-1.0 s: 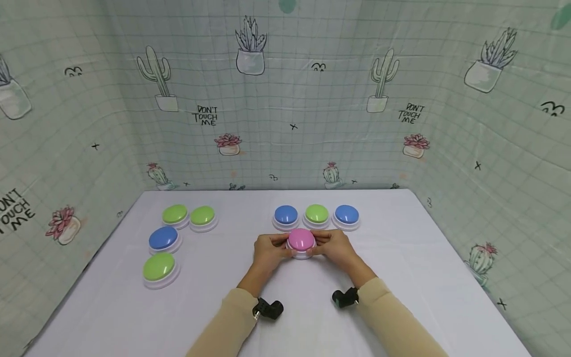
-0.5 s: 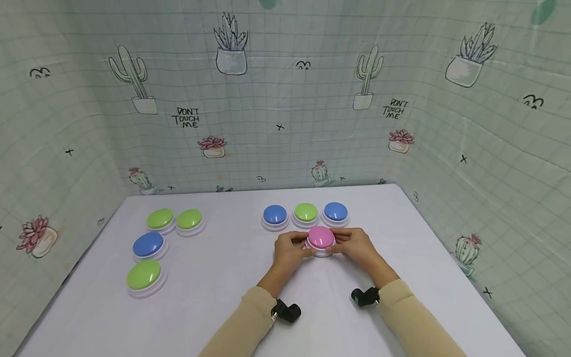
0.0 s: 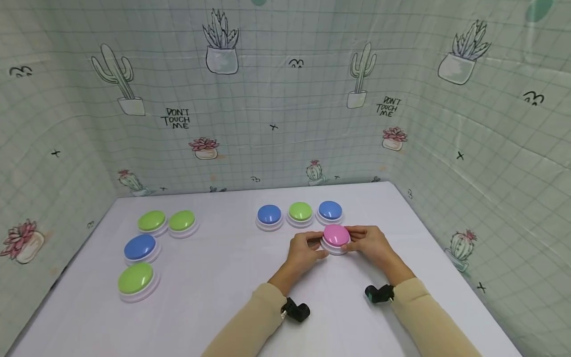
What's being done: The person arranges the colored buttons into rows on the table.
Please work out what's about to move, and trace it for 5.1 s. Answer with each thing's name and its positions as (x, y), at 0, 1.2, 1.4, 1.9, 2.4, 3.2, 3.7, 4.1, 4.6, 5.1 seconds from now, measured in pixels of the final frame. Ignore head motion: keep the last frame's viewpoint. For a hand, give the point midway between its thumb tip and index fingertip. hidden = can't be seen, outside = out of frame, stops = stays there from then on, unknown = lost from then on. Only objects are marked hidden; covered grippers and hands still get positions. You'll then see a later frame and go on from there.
pink push button: (336, 237) (362, 228) (362, 224) (362, 217) (360, 216) stops
left hand: (327, 242) (357, 239) (357, 237) (358, 230) (357, 227) (358, 224) (359, 224) (357, 225) (353, 231) (328, 246)
right hand: (344, 236) (370, 228) (370, 223) (369, 217) (368, 215) (368, 212) (367, 213) (368, 213) (373, 210) (358, 220)

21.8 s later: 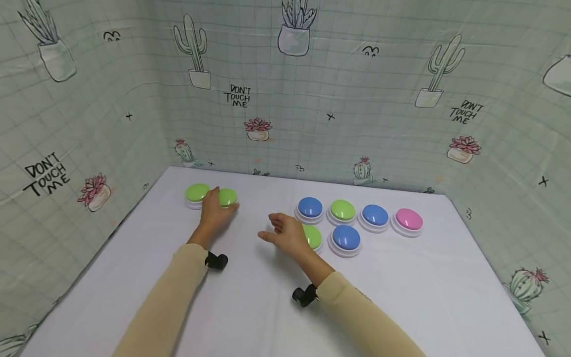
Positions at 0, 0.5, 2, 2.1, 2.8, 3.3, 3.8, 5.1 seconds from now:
green push button: (226, 199) (236, 208) (250, 225) (250, 225) (250, 226) (250, 226) (259, 226) (352, 229)
left hand: (230, 196) (239, 207) (248, 224) (247, 226) (245, 227) (246, 228) (253, 226) (343, 224)
right hand: (267, 224) (260, 222) (260, 224) (259, 224) (260, 225) (261, 226) (269, 224) (360, 229)

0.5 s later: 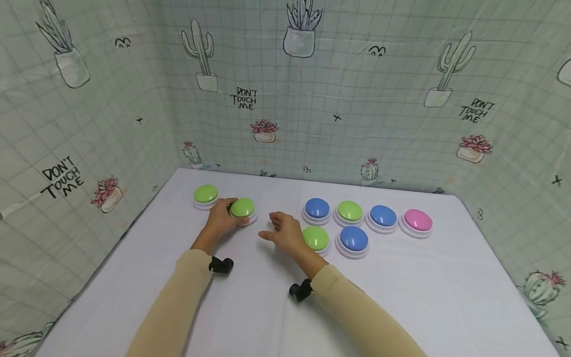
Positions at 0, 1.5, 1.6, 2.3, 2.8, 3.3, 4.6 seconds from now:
green push button: (243, 209) (257, 226) (257, 226) (258, 227) (257, 227) (266, 227) (359, 230)
left hand: (246, 208) (255, 225) (254, 227) (252, 228) (253, 229) (260, 227) (351, 226)
right hand: (267, 223) (267, 225) (266, 225) (267, 226) (268, 227) (275, 225) (368, 230)

